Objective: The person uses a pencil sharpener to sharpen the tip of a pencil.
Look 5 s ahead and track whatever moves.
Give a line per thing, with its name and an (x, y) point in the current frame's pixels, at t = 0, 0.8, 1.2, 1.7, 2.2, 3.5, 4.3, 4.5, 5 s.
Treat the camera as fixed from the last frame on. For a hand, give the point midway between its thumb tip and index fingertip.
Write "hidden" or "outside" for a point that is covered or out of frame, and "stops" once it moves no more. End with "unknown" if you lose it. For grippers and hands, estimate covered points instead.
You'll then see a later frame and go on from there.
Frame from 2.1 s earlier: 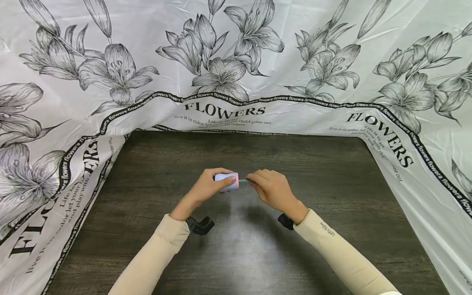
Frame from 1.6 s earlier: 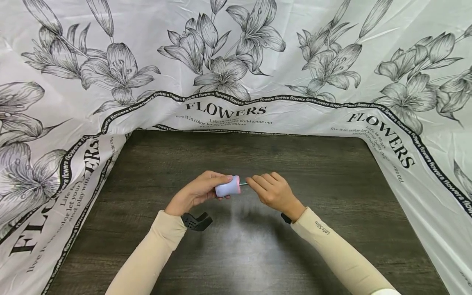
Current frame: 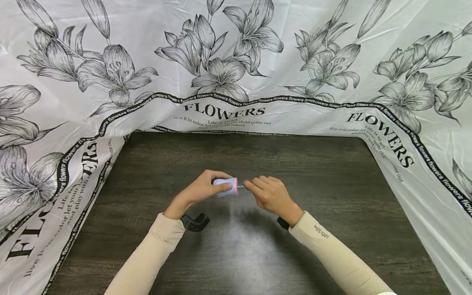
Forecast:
left hand: (228, 184) (234, 187) (228, 179) (231, 183) (237, 188) (234, 188) (231, 180) (230, 182) (228, 186)

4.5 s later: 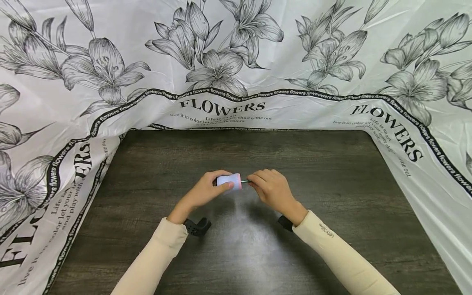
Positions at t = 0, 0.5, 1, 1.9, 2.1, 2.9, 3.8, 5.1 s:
lavender pencil sharpener with pink lid: (229, 181) (228, 191) (232, 188) (226, 188) (227, 188) (225, 181) stops
dark green pencil: (249, 181) (247, 186) (251, 191) (245, 185) stops
left hand: (229, 182) (226, 186) (234, 190) (226, 183) (228, 185) (227, 178) (230, 185) (230, 181)
right hand: (242, 182) (242, 185) (240, 193) (242, 182) (241, 186) (239, 185) (239, 188) (242, 184)

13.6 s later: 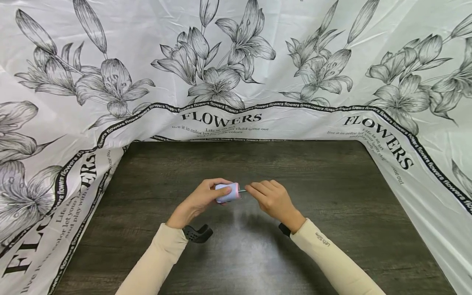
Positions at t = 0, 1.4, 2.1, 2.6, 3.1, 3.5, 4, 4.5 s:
left hand: (227, 187) (229, 190) (232, 186) (230, 191) (236, 197) (232, 189) stops

